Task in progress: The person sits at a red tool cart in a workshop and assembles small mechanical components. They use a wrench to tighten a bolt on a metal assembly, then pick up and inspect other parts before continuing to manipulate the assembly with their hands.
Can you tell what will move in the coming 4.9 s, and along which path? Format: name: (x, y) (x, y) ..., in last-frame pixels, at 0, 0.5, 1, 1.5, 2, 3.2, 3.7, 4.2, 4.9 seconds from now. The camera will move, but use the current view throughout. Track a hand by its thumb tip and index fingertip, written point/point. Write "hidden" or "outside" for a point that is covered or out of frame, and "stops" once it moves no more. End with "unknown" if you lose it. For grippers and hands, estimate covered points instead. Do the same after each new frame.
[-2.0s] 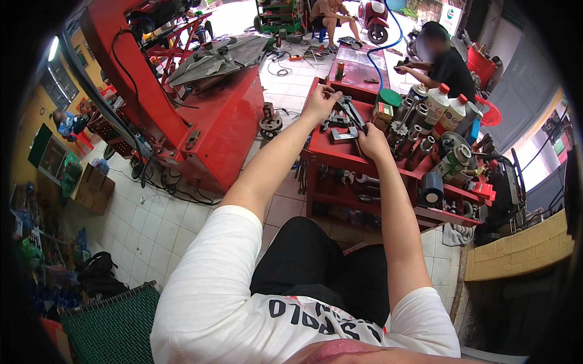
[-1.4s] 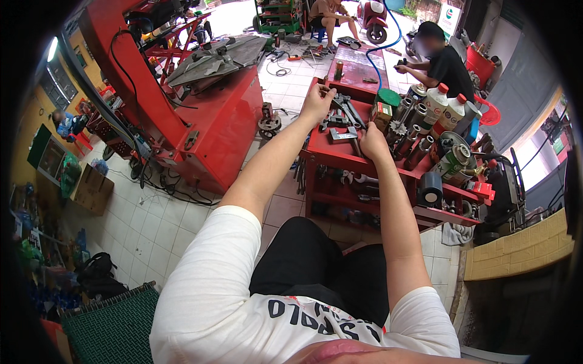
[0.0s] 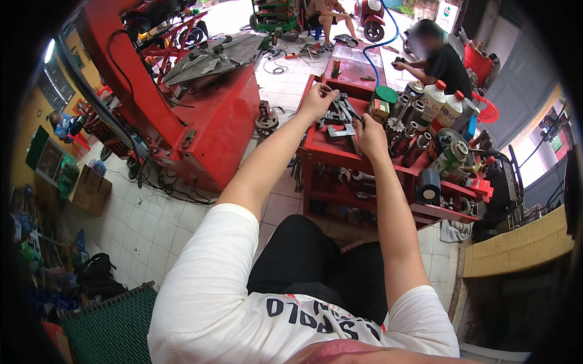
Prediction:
dark metal bolt assembly: (353, 113) (352, 116) (347, 121) (349, 119) (352, 118) (347, 119) (349, 119) (353, 119) (378, 112)
left hand: (338, 92)/(330, 91) (339, 92)/(331, 92) (343, 96)/(334, 95) stops
right hand: (356, 120)/(361, 123) (359, 123)/(364, 125) (359, 125)/(364, 125) (360, 124)/(364, 123) (361, 124)/(365, 122) (359, 124)/(363, 121) (360, 124)/(364, 122) (359, 125)/(363, 123) (366, 113)/(368, 121)

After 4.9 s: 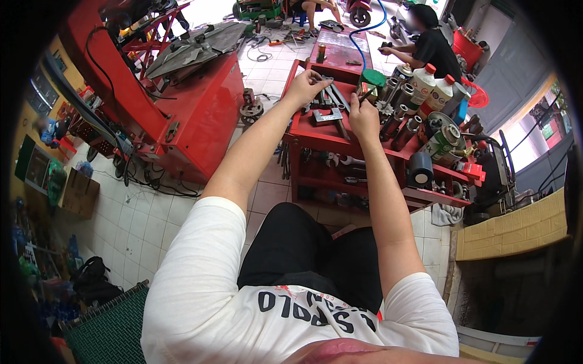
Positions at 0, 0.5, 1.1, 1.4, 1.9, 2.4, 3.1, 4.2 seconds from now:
dark metal bolt assembly: (365, 96) (359, 93) hidden hidden hidden (361, 99) (352, 98) (349, 99)
left hand: (330, 82)/(321, 81) (331, 83)/(321, 80) (334, 100)/(327, 89) (334, 103)/(328, 92) (332, 100)/(329, 91) (330, 97)/(328, 83) (332, 103)/(337, 89) (337, 109)/(345, 91)
right hand: (353, 96)/(355, 105) (351, 97)/(354, 106) (341, 114)/(352, 122) (341, 114)/(352, 122) (352, 98)/(357, 106) (354, 95)/(360, 98) (352, 96)/(361, 96) (356, 98)/(356, 94)

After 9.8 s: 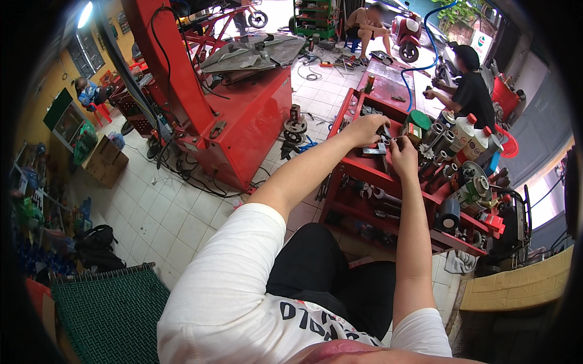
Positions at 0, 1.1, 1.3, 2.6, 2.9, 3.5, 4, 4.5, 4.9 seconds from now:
dark metal bolt assembly: (391, 137) (392, 135) (390, 136) (387, 133) (384, 133) (389, 125) (388, 97) (384, 100) (381, 99)
left hand: (380, 136)/(387, 125) (385, 142)/(385, 134) (382, 139)/(383, 132) (378, 133)/(380, 128) (377, 132)/(379, 127) (382, 126)/(379, 121) (389, 92)/(387, 93) (380, 90)/(383, 93) (376, 91)/(379, 95)
right hand: (393, 139)/(396, 141) (403, 137)/(404, 135) (401, 135)/(403, 140) (394, 139)/(396, 143) (391, 141)/(393, 145) (401, 135)/(399, 139) (394, 110)/(395, 113) (388, 110)/(383, 116) (387, 111)/(385, 117)

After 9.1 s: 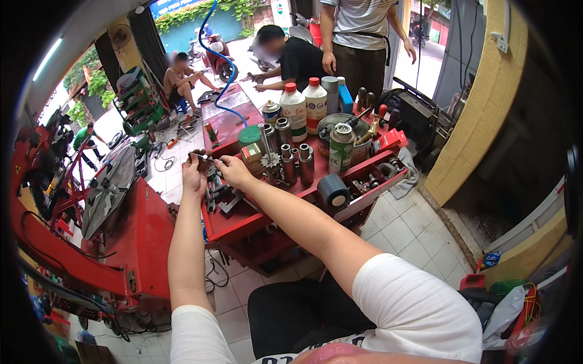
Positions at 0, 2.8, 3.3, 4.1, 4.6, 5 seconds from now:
dark metal bolt assembly: (203, 159) hidden hidden (186, 253) (194, 243) (190, 255)

